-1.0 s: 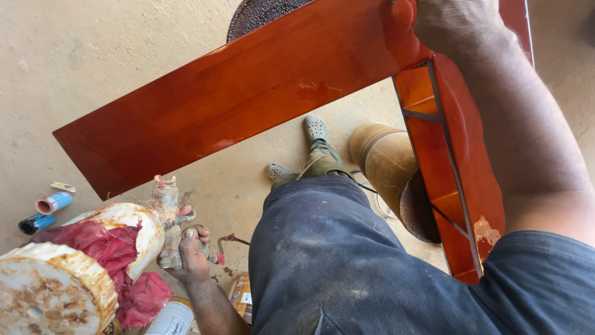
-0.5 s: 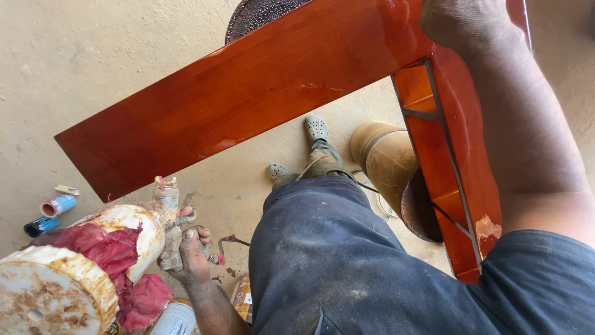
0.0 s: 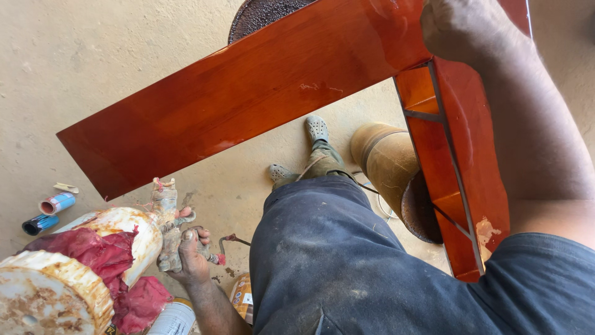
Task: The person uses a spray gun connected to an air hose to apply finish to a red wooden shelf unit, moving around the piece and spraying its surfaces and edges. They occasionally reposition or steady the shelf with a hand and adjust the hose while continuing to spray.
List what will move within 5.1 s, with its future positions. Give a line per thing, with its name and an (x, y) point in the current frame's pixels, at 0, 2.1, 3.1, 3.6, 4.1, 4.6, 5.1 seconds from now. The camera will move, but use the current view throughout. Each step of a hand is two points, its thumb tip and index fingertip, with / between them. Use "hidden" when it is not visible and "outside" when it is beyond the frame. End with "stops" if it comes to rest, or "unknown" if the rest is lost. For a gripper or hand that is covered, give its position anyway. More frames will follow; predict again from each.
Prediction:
paint-stained spray gun with white cup and red rag: (138, 242) (129, 259) outside (22, 245) (176, 153) (40, 248) (137, 157)
grey air hose with red tape: (238, 240) (234, 248) outside (166, 330) (221, 237) outside (207, 279)
left hand: (188, 233)/(169, 213) (178, 243)/(161, 225) outside (70, 238)/(83, 234) (207, 93)/(220, 111) (68, 261)/(88, 244) (174, 156)/(187, 159)
right hand: (435, 6)/(426, 7) outside (297, 240)/(301, 218) (337, 270)/(343, 253) (351, 270)/(364, 256) (350, 246)/(358, 236) (351, 251)/(359, 242)

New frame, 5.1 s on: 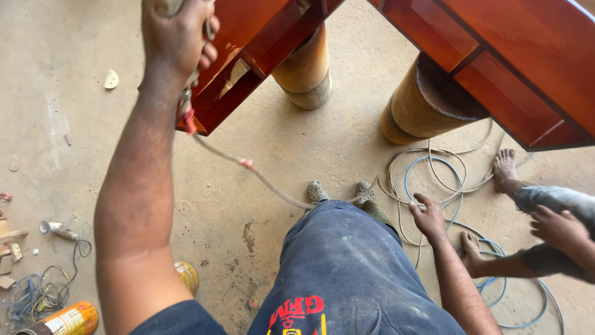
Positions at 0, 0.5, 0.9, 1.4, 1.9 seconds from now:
paint-stained spray gun with white cup and red rag: (177, 7) outside (143, 18) outside (111, 122)
grey air hose with red tape: (248, 165) (248, 162) (226, 195) (270, 152) (212, 247)
left hand: (197, 6)/(206, 15) outside/(222, 4) (163, 61)/(170, 60) (232, 3)/(242, 11) (143, 173)/(146, 167)
right hand: (409, 202)/(416, 193) (410, 197)/(414, 190) (414, 220)/(420, 216) (412, 195)/(416, 188) (410, 212)/(412, 210)

